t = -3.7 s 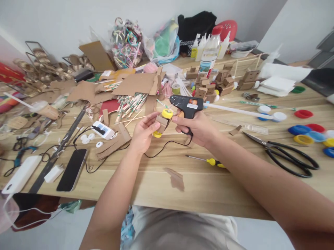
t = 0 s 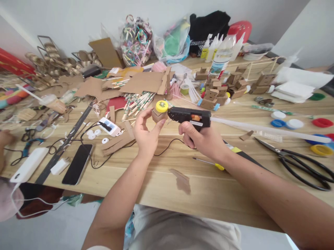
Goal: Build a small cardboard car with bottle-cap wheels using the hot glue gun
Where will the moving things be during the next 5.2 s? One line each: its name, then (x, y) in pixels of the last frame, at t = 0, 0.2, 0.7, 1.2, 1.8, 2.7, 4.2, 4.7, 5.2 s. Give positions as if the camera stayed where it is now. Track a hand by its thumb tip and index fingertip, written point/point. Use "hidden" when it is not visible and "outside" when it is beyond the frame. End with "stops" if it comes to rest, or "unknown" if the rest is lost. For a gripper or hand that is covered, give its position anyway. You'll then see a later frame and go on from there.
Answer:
black hot glue gun: (190, 117) (191, 115) (188, 116) (196, 112) (203, 114) (203, 112) (191, 118) (190, 119) (188, 122)
cardboard car with yellow bottle-cap wheels: (160, 113) (160, 112) (157, 113) (163, 115) (167, 120) (165, 118) (159, 114) (156, 113) (155, 113)
left hand: (164, 117)/(152, 110) (164, 118)/(152, 108) (159, 114)/(147, 107) (162, 114)/(153, 114) (167, 120)/(162, 114) (165, 118)/(161, 113) (159, 116)/(152, 104) (157, 114)/(149, 104) (155, 111)/(146, 102)
right hand: (176, 119)/(181, 130) (179, 117)/(182, 128) (176, 119)/(180, 128) (181, 114)/(181, 125) (183, 116)/(188, 128) (184, 115)/(184, 125) (175, 121)/(182, 132) (174, 123)/(184, 134) (174, 127)/(182, 134)

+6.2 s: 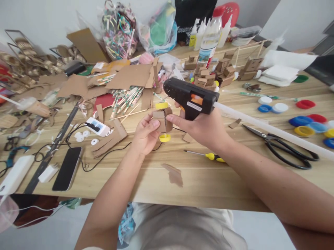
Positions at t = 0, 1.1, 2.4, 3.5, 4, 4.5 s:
black hot glue gun: (192, 97) (187, 102) (185, 110) (187, 105) (189, 101) (183, 109)
cardboard car with yellow bottle-cap wheels: (163, 121) (164, 125) (152, 116) (155, 118) (155, 117) (151, 115)
left hand: (163, 120)/(158, 111) (161, 122)/(157, 119) (149, 111)/(150, 106) (155, 116)/(150, 109) (154, 117)/(143, 102) (150, 112)/(143, 103)
right hand: (160, 114)/(173, 107) (161, 119)/(173, 106) (165, 125)/(168, 123) (163, 117)/(166, 115) (167, 118)/(169, 113) (163, 122)/(172, 120)

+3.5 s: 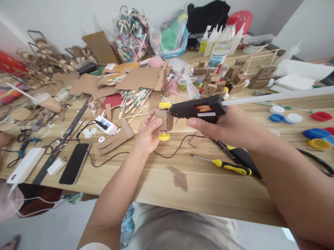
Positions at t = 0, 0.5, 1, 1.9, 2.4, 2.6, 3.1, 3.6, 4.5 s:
black hot glue gun: (199, 110) (202, 106) (195, 113) (186, 120) (186, 121) (184, 122) (187, 117) (190, 115) (197, 108)
cardboard car with yellow bottle-cap wheels: (164, 120) (164, 120) (160, 117) (156, 115) (155, 114) (155, 114) (157, 115) (160, 119) (161, 120)
left hand: (165, 118)/(159, 111) (164, 119)/(152, 103) (159, 114)/(152, 105) (151, 109)/(155, 106) (151, 109)/(155, 108) (152, 111)/(154, 109) (155, 109)/(154, 109) (156, 111)/(159, 106) (159, 113)/(158, 114)
right hand: (176, 120)/(176, 118) (179, 121)/(179, 116) (175, 125)/(182, 123) (166, 134)/(179, 134) (168, 133)/(171, 132) (167, 135)/(175, 134) (168, 129)/(176, 131) (170, 129)/(177, 129) (175, 120)/(180, 121)

